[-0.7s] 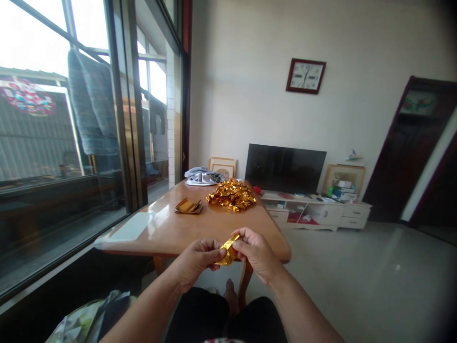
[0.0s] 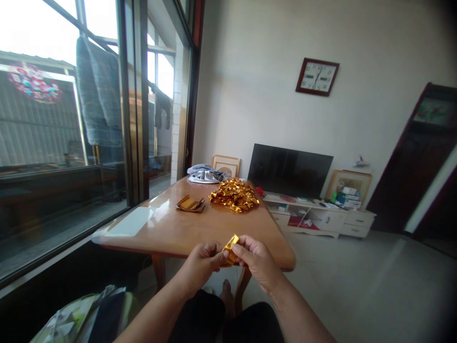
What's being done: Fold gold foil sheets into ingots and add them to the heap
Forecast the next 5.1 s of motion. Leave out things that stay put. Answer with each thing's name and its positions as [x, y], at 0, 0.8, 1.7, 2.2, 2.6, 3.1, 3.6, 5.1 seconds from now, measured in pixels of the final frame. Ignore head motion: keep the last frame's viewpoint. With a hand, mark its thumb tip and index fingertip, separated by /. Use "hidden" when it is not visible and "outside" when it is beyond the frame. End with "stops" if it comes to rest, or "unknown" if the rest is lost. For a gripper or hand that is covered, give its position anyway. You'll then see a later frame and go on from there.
gold foil piece: [231, 250] [234, 243] [225, 240] [222, 239] [222, 239] [222, 237] [224, 233] [226, 236]
left hand: [230, 254]/[224, 262] [234, 240]/[233, 248] [226, 235]/[226, 241] [222, 234]/[223, 242] [222, 234]/[224, 243] [221, 236]/[223, 240] [224, 242]/[226, 241] [227, 244]/[229, 245]
right hand: [236, 245]/[233, 249] [238, 234]/[237, 241] [232, 234]/[230, 245] [225, 242]/[226, 255] [225, 245]/[225, 257] [233, 239]/[232, 238] [231, 236]/[227, 229] [234, 235]/[230, 232]

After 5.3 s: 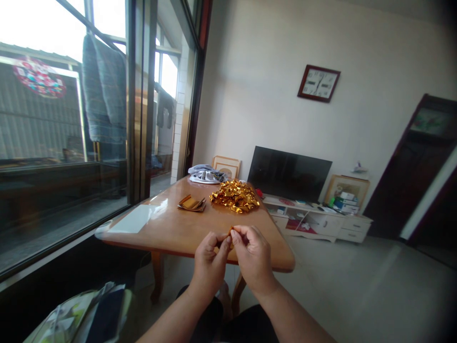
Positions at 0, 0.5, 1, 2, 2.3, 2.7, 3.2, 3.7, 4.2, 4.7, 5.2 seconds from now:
gold foil piece: [231, 233] [231, 234] [232, 244] [234, 254] [237, 254] [238, 251] [238, 245] [234, 246] [234, 245] [233, 244] [230, 239]
left hand: [231, 242]/[232, 243] [230, 243]/[232, 244] [233, 247]/[234, 249] [233, 245]/[234, 251] [236, 246]/[235, 253] [238, 247]/[235, 255] [233, 250]/[234, 251] [226, 250]/[226, 249] [224, 248]/[223, 249] [223, 245]/[222, 244] [222, 239]/[221, 239]
right hand: [237, 233]/[234, 231] [236, 235]/[234, 236] [238, 233]/[239, 239] [235, 239]/[235, 237] [239, 237]/[239, 242] [243, 232]/[242, 245] [247, 229]/[246, 237] [246, 233]/[247, 238] [248, 233]/[249, 239] [249, 233]/[247, 239] [242, 239]/[242, 239]

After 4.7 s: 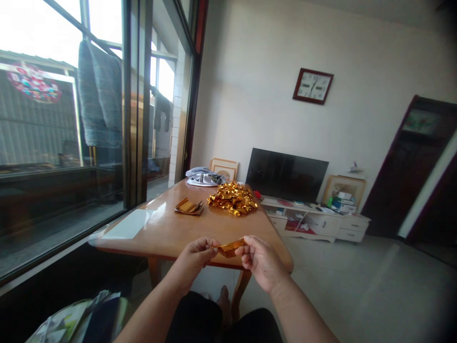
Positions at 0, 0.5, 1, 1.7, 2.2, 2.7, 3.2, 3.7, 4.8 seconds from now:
gold foil piece: [230, 248] [226, 243] [224, 243] [227, 244] [228, 241] [229, 237] [230, 239] [230, 240] [231, 246]
left hand: [220, 249]/[219, 249] [218, 243]/[218, 244] [218, 239]/[216, 243] [220, 246]/[221, 248] [220, 244]/[220, 244] [221, 243]/[219, 233] [223, 245]/[222, 236] [222, 245]/[222, 236] [223, 251]/[227, 242]
right hand: [246, 236]/[244, 243] [238, 242]/[239, 243] [233, 246]/[236, 244] [239, 250]/[236, 246] [239, 246]/[238, 239] [239, 244]/[236, 234] [240, 247]/[234, 236] [240, 248]/[235, 237] [242, 252]/[236, 245]

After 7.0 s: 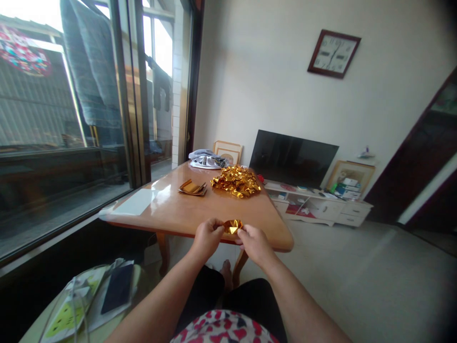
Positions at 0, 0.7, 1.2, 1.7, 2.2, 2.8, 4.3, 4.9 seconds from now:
gold foil piece: [233, 227] [236, 241] [237, 236] [238, 237] [234, 232] [239, 238] [238, 232] [234, 230]
left hand: [225, 228]/[226, 228] [228, 236]/[232, 232] [230, 237]/[229, 244] [229, 238]/[227, 244] [226, 235]/[224, 241] [230, 238]/[227, 245] [237, 241]/[233, 246] [232, 238]/[230, 244]
right hand: [240, 230]/[234, 232] [242, 233]/[242, 239] [247, 228]/[246, 234] [246, 228]/[245, 234] [249, 227]/[249, 235] [246, 229]/[246, 235] [245, 223]/[245, 229] [245, 231]/[246, 238]

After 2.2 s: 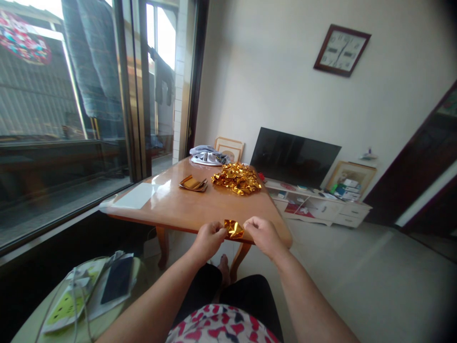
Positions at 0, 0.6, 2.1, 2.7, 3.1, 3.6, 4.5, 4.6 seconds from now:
gold foil piece: [233, 229] [238, 235] [238, 229] [234, 227] [233, 228] [226, 217] [238, 204] [238, 204]
left hand: [226, 232]/[223, 238] [229, 235]/[227, 241] [236, 238]/[232, 243] [231, 235]/[229, 241] [233, 239]/[231, 243] [231, 224]/[228, 231] [234, 206]/[234, 198] [236, 206]/[237, 197]
right hand: [248, 225]/[248, 232] [245, 226]/[245, 232] [245, 220]/[244, 227] [245, 228]/[245, 235] [245, 228]/[244, 234] [236, 224]/[240, 234] [246, 208]/[247, 215] [247, 207]/[248, 213]

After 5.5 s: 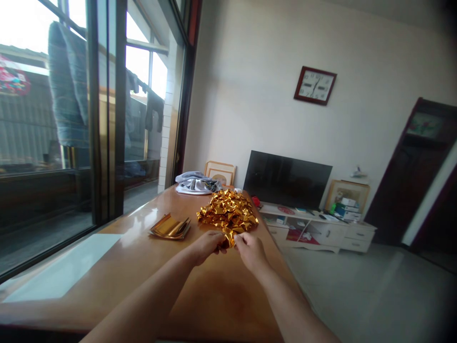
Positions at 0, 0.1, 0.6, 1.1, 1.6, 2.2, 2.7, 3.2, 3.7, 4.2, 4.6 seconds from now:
gold foil piece: [229, 239] [229, 238] [224, 229] [224, 235] [225, 234] [225, 236] [224, 238] [224, 238] [224, 239] [221, 235] [223, 240]
left hand: [228, 237]/[230, 246] [228, 235]/[229, 244] [224, 240]/[224, 227] [228, 242]/[226, 231] [229, 238]/[228, 229] [222, 240]/[224, 243] [219, 243]/[220, 240] [220, 241]/[220, 242] [219, 243]/[221, 240] [219, 238]/[219, 236] [221, 242]/[220, 243]
right hand: [237, 236]/[236, 247] [237, 234]/[237, 245] [234, 226]/[232, 234] [234, 231]/[232, 241] [236, 230]/[233, 239] [233, 237]/[229, 234] [232, 238]/[229, 238] [232, 240]/[229, 240] [232, 238]/[230, 238] [229, 241]/[227, 246] [228, 242]/[229, 249]

